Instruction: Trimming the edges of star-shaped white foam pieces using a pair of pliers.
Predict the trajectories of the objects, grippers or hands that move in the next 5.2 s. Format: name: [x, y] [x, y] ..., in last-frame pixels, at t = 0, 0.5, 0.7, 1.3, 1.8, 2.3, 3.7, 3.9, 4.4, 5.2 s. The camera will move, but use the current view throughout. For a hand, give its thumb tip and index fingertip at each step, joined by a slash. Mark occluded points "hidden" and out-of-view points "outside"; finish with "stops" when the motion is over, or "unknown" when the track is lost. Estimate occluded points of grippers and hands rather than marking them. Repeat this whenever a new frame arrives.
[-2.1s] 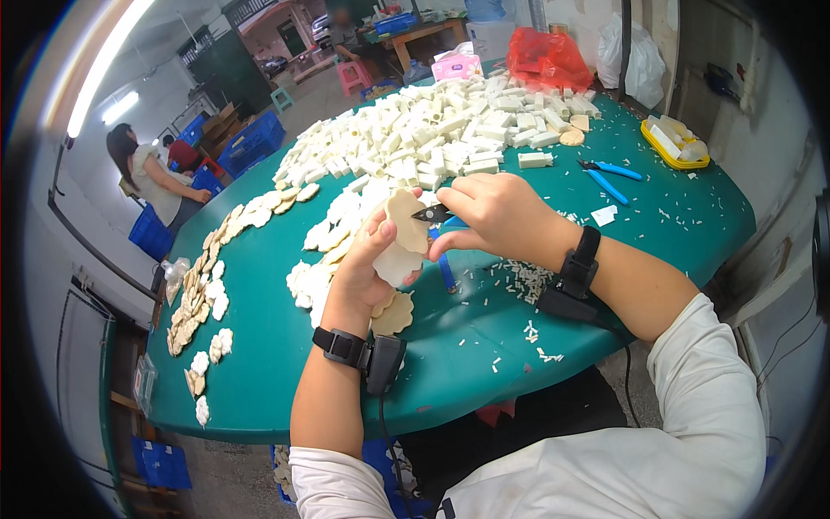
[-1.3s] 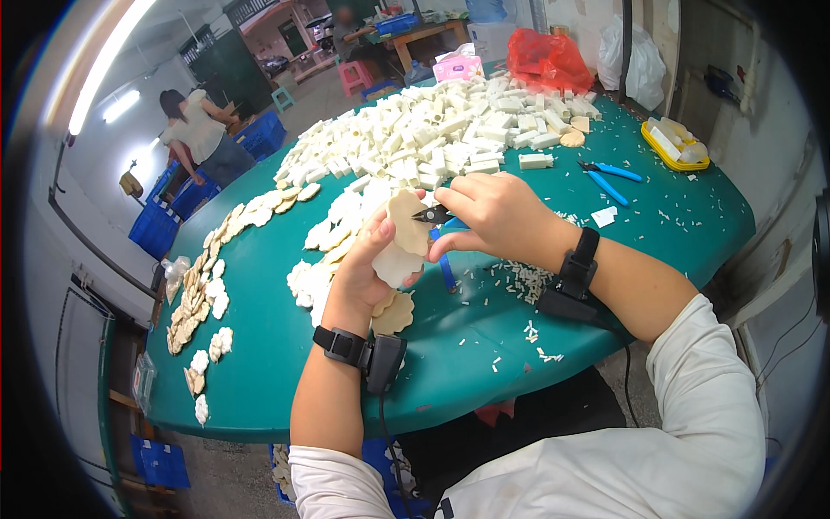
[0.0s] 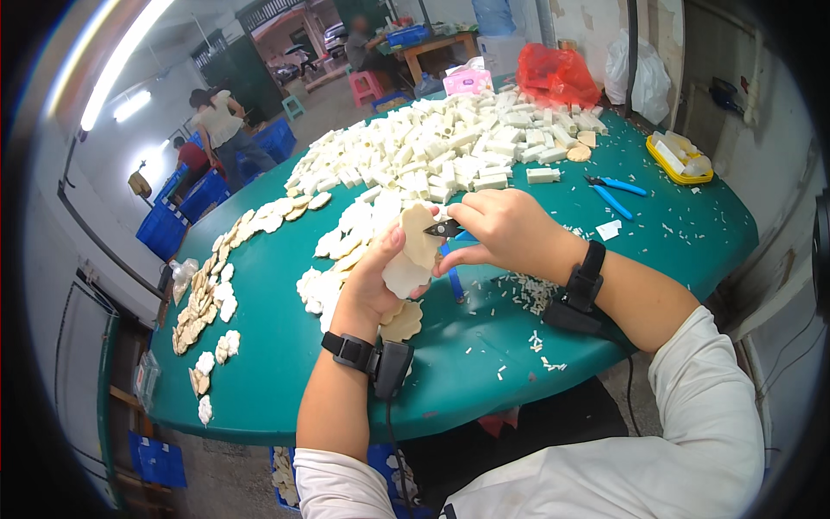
stack of cream and white scalloped foam pieces: [412, 252] [411, 251] [413, 250] [415, 252] [415, 251] [415, 252] [416, 251] [415, 251] [427, 266] [420, 271]
left hand: [395, 226]/[432, 211] [391, 225]/[431, 211] [392, 224]/[432, 211] [398, 225]/[433, 213] [397, 223]/[433, 213] [397, 225]/[434, 214] [400, 220]/[441, 215] [397, 220]/[439, 214] [417, 224]/[446, 233] [413, 229]/[447, 241]
right hand: [452, 267]/[460, 217] [452, 273]/[454, 213] [451, 273]/[454, 211] [450, 273]/[458, 216] [451, 274]/[454, 212] [450, 272]/[464, 220] [450, 260]/[466, 221] [447, 257]/[457, 211] stops

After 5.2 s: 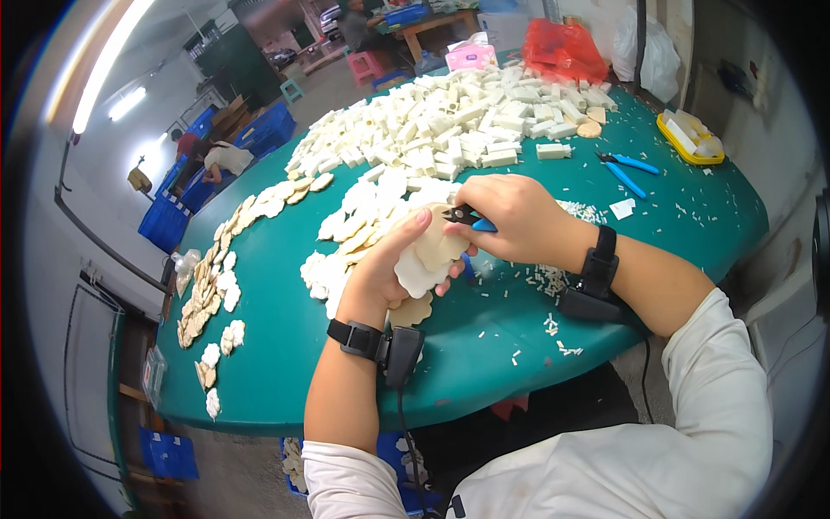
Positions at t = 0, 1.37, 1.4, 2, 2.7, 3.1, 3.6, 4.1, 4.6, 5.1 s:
blue-handled cutting pliers: [472, 218] [489, 227] [487, 228] [476, 239] [469, 238] [469, 228] [480, 206] [477, 206] [478, 208] [479, 227]
stack of cream and white scalloped foam pieces: [429, 252] [272, 509] [275, 502] [415, 496] [423, 493] [421, 495] [422, 491] [422, 491] hidden hidden
left hand: [422, 207]/[457, 220] [246, 517]/[250, 482] [249, 503]/[257, 472] [403, 485]/[409, 484] [411, 487]/[414, 488] [405, 490]/[412, 490] [410, 491]/[416, 489] [408, 492]/[414, 488] [406, 493]/[414, 489] [436, 488]/[429, 479]
right hand: [456, 233]/[466, 207] [471, 239]/[473, 222] [473, 237]/[475, 220] [466, 255]/[459, 233] [460, 255]/[439, 225] [460, 241]/[439, 215] [462, 220]/[459, 195] [458, 220]/[455, 195] [460, 222]/[456, 198] [459, 231]/[434, 211]

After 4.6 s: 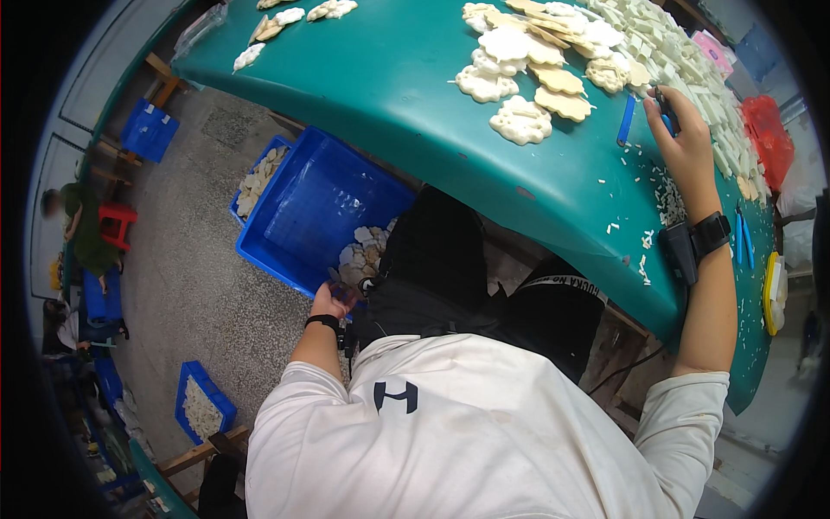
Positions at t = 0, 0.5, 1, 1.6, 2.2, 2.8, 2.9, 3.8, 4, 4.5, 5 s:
blue-handled cutting pliers: [667, 114] [660, 123] [630, 121] [623, 138] [613, 131] [679, 98] [681, 99] [692, 109] [693, 105] [677, 103] [677, 105]
cream scalloped foam piece: [563, 104] [563, 104] [563, 104] [563, 104] [578, 95] [644, 92] [644, 78] [644, 71] [639, 71] [623, 34] [627, 51]
left hand: [328, 277]/[336, 279] [356, 294]/[357, 281] [449, 253]/[456, 258] outside/[628, 18] [620, 6]/[622, 41] [648, 81]/[644, 86] [643, 70]/[641, 74] [649, 66]/[654, 73] [642, 69]/[641, 82] [633, 24]/[638, 47] [636, 42]/[642, 67]
right hand: [648, 105]/[656, 91] [643, 108]/[646, 75] [632, 132]/[634, 113] [611, 146]/[606, 105] [604, 138]/[601, 103] [661, 80]/[657, 68] [665, 76]/[663, 67] [671, 87]/[678, 89] [671, 87]/[678, 81] [654, 94]/[661, 99] [667, 104]/[679, 88]

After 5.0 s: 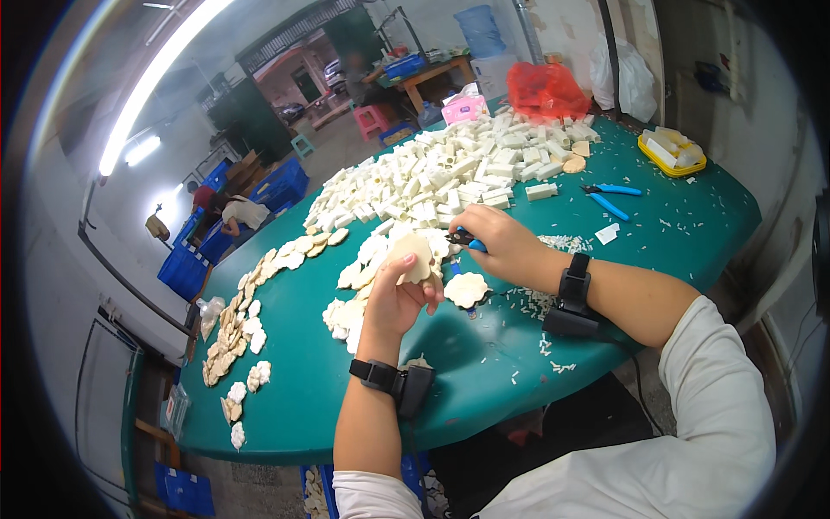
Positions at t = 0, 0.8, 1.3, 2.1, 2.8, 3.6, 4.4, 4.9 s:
cream scalloped foam piece: [411, 258] [421, 265] [419, 265] [433, 249] stops
left hand: [406, 254]/[428, 255] [416, 261]/[437, 264] [412, 258]/[432, 277] [409, 248]/[448, 238] stops
right hand: [466, 248]/[457, 230] [466, 268]/[458, 242] [472, 262]/[466, 243] [471, 258]/[464, 231] [474, 257]/[468, 236] [473, 259]/[474, 243] stops

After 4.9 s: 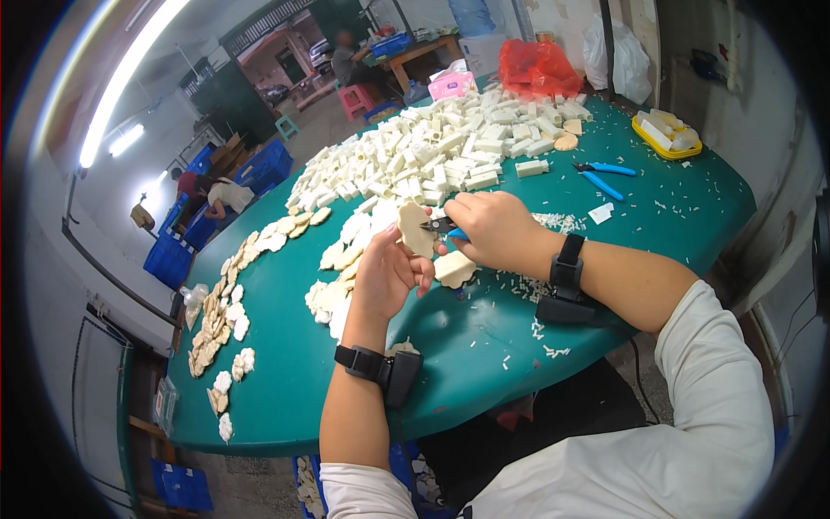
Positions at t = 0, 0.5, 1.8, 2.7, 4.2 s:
blue-handled cutting pliers: [449, 228] [447, 231] [450, 255] [486, 227] [486, 227]
cream scalloped foam piece: [416, 230] [418, 230] [397, 235] hidden hidden
left hand: [391, 224]/[428, 212] [394, 223]/[426, 213] [412, 224]/[414, 227] [479, 290]/[463, 238] [479, 289]/[462, 238]
right hand: [458, 239]/[459, 221] [457, 242]/[461, 226] [449, 272]/[446, 240] [464, 290]/[458, 271] [464, 289]/[458, 274]

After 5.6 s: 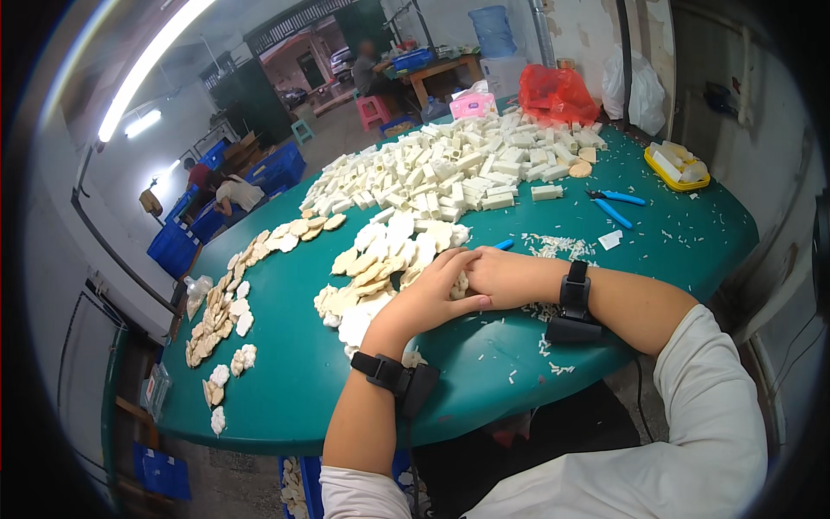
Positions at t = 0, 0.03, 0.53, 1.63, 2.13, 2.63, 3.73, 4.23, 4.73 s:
cream scalloped foam piece: hidden hidden hidden hidden hidden [446, 257] [419, 259] stops
left hand: [490, 304]/[476, 255] [489, 304]/[476, 255] [490, 304]/[476, 255] [490, 305]/[475, 255] [483, 295]/[476, 257] [470, 269]/[458, 235] [394, 229]/[428, 222] [391, 231]/[425, 228] [397, 231]/[429, 231]
right hand: [472, 305]/[473, 289] [472, 305]/[473, 289] [472, 305]/[470, 290] [472, 305]/[472, 290] [461, 310]/[458, 294] [460, 311]/[457, 284] [458, 294]/[416, 255] stops

